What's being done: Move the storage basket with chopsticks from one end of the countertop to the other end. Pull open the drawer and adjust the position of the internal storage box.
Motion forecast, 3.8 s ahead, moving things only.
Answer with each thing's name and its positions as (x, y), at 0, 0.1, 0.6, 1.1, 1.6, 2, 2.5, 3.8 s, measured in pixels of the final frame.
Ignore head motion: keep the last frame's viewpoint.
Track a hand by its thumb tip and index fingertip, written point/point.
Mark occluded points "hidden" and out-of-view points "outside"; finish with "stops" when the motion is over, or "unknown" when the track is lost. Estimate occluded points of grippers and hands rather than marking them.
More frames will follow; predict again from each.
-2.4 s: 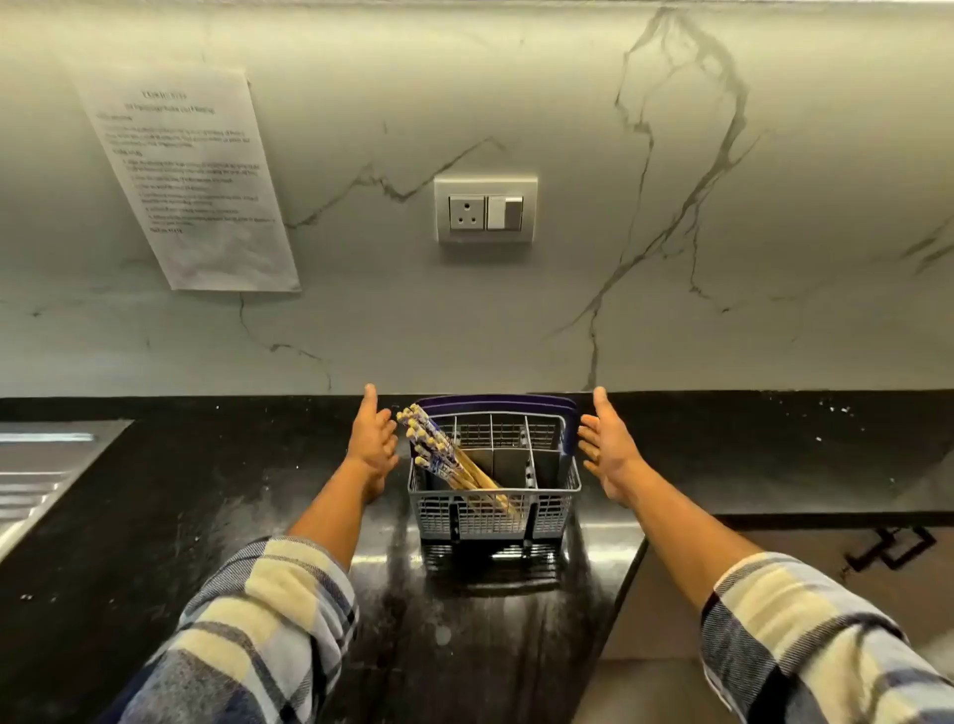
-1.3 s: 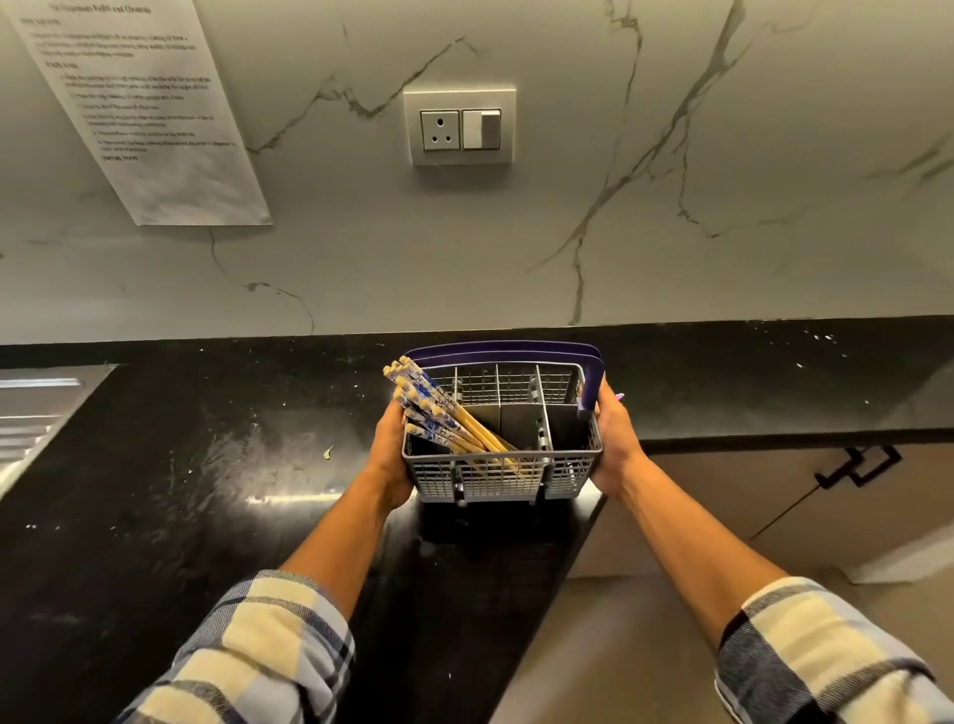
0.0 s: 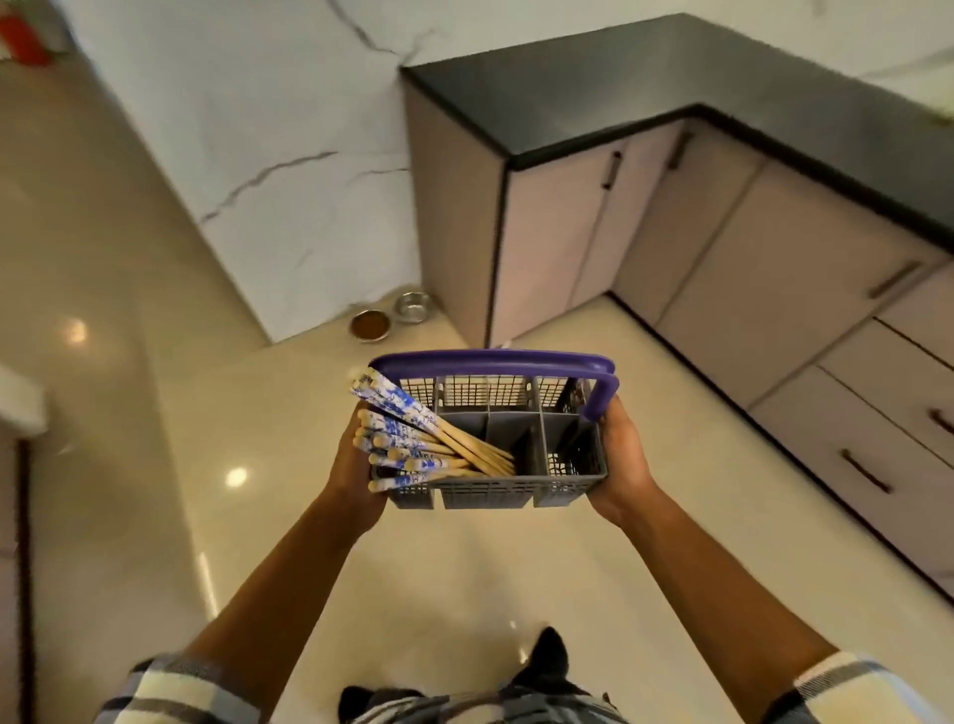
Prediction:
gray cutlery basket with purple handle: (489, 436) (565, 439) (949, 448) outside outside outside outside outside
bunch of wooden chopsticks with blue-white tops: (426, 437) (507, 433) (903, 401) outside outside outside outside outside
right hand: (599, 382)/(551, 396) (702, 392)/(648, 402) outside outside outside outside outside outside

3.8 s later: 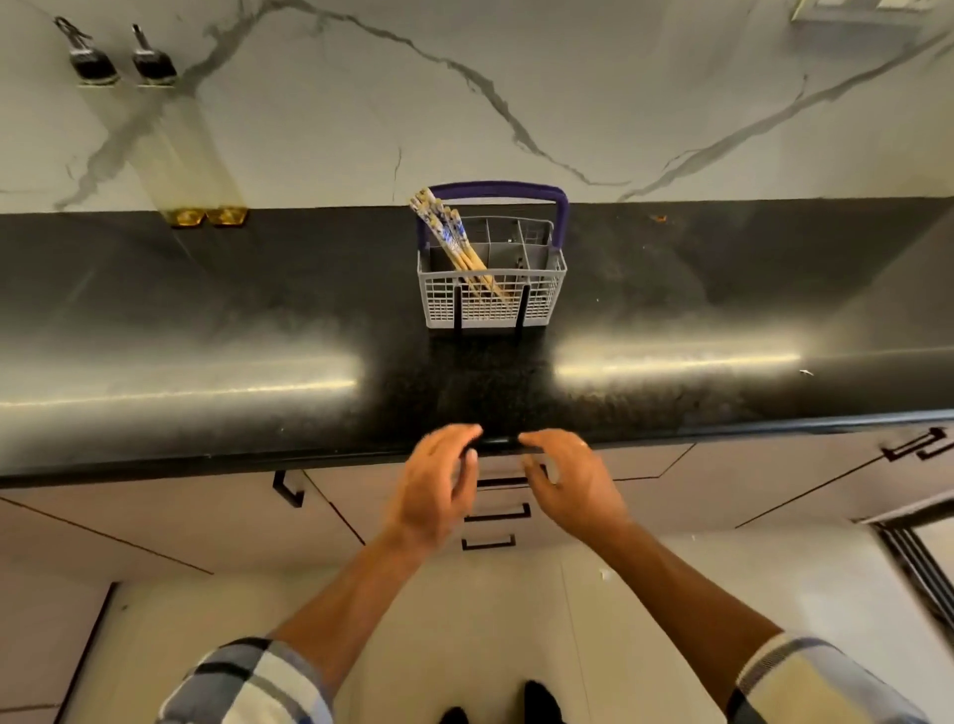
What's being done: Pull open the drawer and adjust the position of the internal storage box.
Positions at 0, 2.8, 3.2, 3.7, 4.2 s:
white slotted storage tray: hidden (426, 569) (410, 569) (413, 590) (427, 592)
left hand: (475, 452)/(476, 427) (508, 672)/(506, 640) (372, 568)/(367, 572) (383, 599)/(382, 603) (398, 605)/(395, 606)
right hand: (524, 460)/(521, 435) (548, 661)/(540, 670) (509, 576)/(520, 552) (537, 573)/(528, 549) (528, 580)/(518, 548)

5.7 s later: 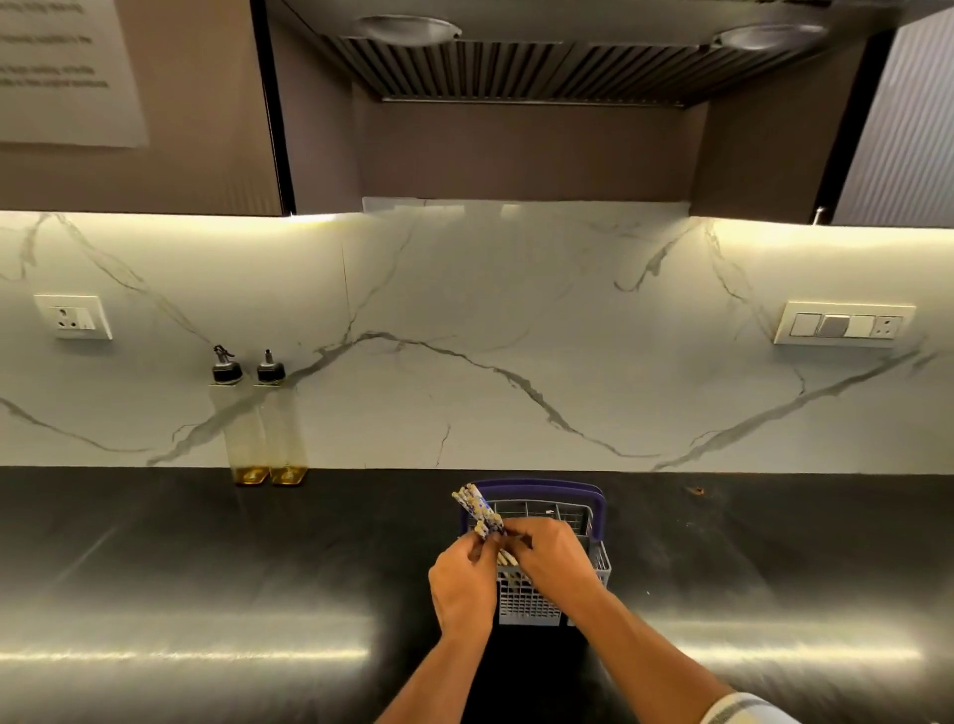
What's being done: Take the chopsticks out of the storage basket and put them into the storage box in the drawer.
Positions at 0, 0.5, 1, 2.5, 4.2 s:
pair of wooden chopsticks with blue-white tops: hidden (486, 528) (441, 435) outside outside
pair of wooden chopsticks with blue-white tops: hidden (510, 534) (517, 452) outside outside
left hand: (493, 534)/(497, 541) (477, 505)/(477, 505) (417, 371)/(424, 364) outside outside
right hand: (503, 535)/(492, 533) (503, 519)/(496, 518) (519, 406)/(516, 408) outside outside

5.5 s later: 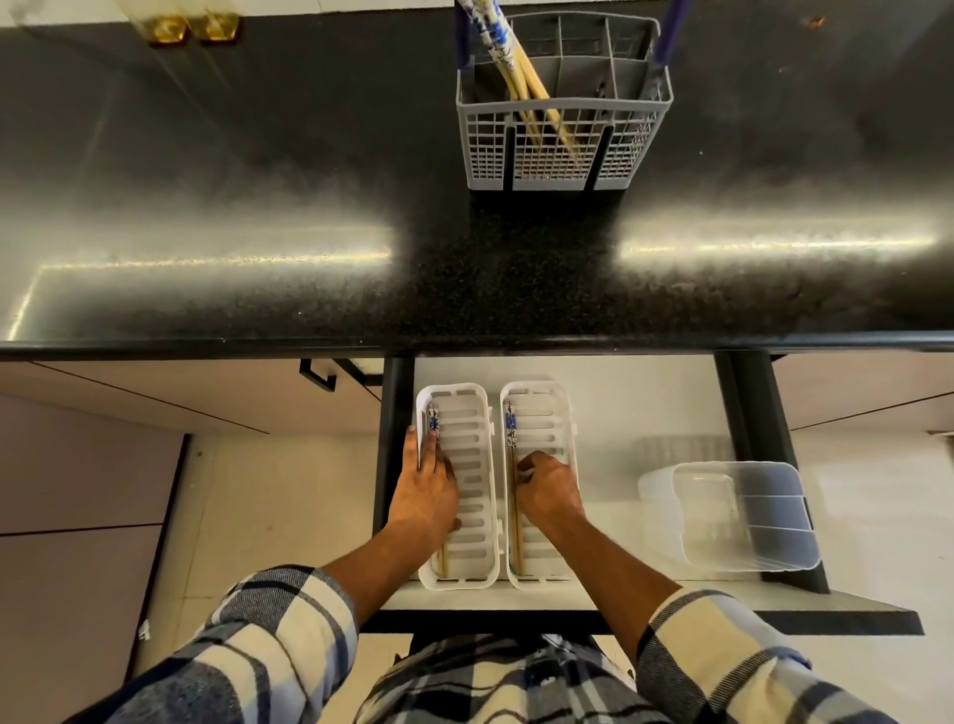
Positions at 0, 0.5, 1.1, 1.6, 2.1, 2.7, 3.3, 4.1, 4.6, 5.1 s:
left hand: (455, 517)/(443, 445) (443, 513)/(440, 455) (447, 512)/(451, 448) (480, 429)/(471, 379) (501, 194)/(456, 128) (516, 50)/(464, 46) (510, 24)/(513, 59) (503, 4)/(508, 41) (497, 9)/(501, 17) outside
right hand: (529, 486)/(520, 472) (530, 486)/(520, 474) (529, 483)/(521, 473) (526, 412)/(524, 397) (551, 185)/(558, 156) (534, 24)/outside (518, 35)/(506, 20) (501, 13)/(497, 1) (501, 24)/(498, 26) outside

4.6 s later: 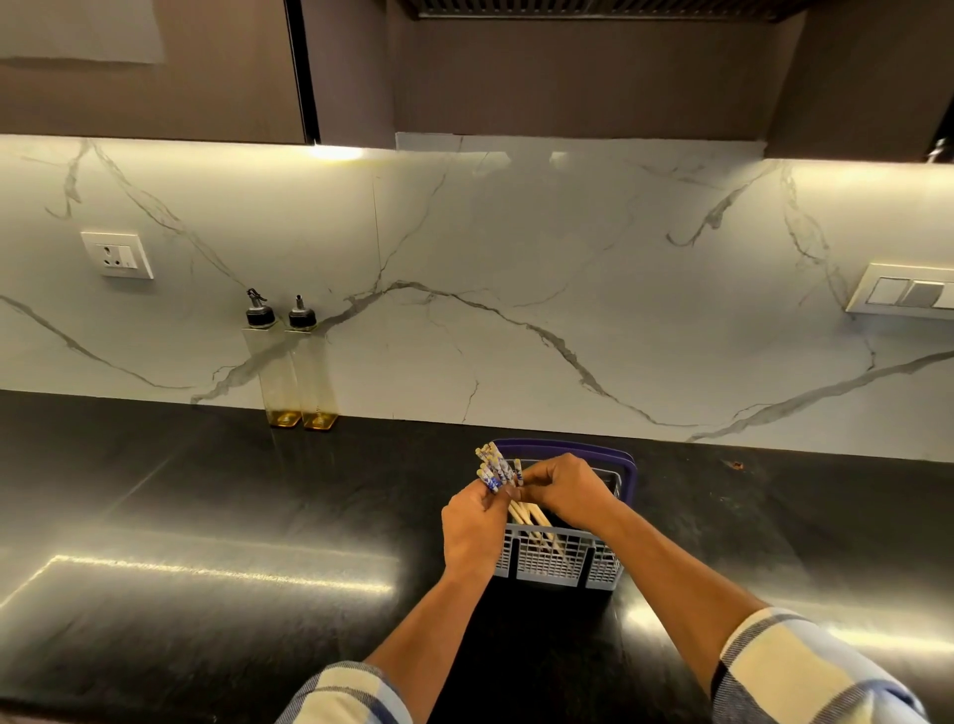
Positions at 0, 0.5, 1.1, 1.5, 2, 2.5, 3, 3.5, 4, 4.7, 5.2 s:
pair of wooden chopsticks with blue-white tops: hidden (494, 476) (458, 312) (509, 341) (511, 463) outside outside outside outside outside outside
pair of wooden chopsticks with blue-white tops: hidden (533, 464) (582, 422) (521, 555) (545, 703) outside outside outside outside outside outside
left hand: (510, 482)/(512, 486) (483, 443)/(485, 430) (432, 247)/(436, 237) (487, 272)/(493, 263) (494, 373)/(497, 363) (456, 660)/(465, 639) outside outside outside outside outside
right hand: (512, 490)/(510, 486) (529, 441)/(529, 436) (574, 374)/(574, 377) (522, 468)/(526, 475) (537, 594)/(536, 602) outside outside outside outside outside outside

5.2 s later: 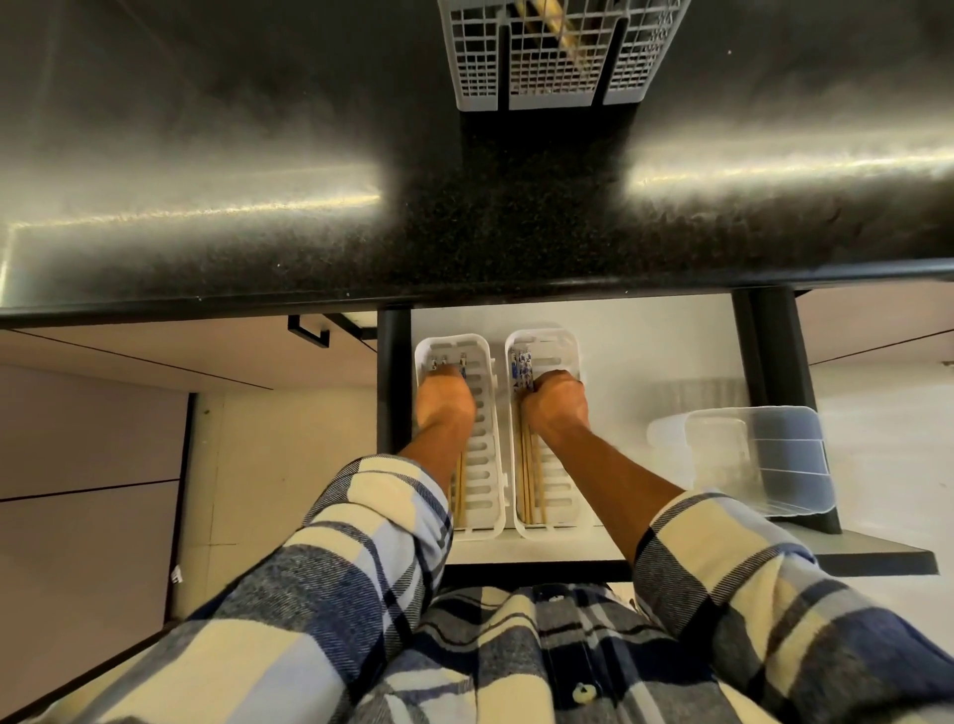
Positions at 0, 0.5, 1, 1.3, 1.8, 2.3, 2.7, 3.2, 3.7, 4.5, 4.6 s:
left hand: (453, 393)/(450, 391) (467, 426)/(460, 395) (452, 467)/(449, 405) (459, 469)/(462, 402) (462, 471)/(460, 409) (477, 463)/(464, 413) (429, 229)/(418, 191) outside outside outside outside
right hand: (534, 395)/(536, 397) (540, 398)/(538, 396) (541, 435)/(538, 425) (541, 442)/(536, 429) (538, 447)/(538, 432) (545, 434)/(542, 417) (590, 186)/(584, 165) outside outside outside outside

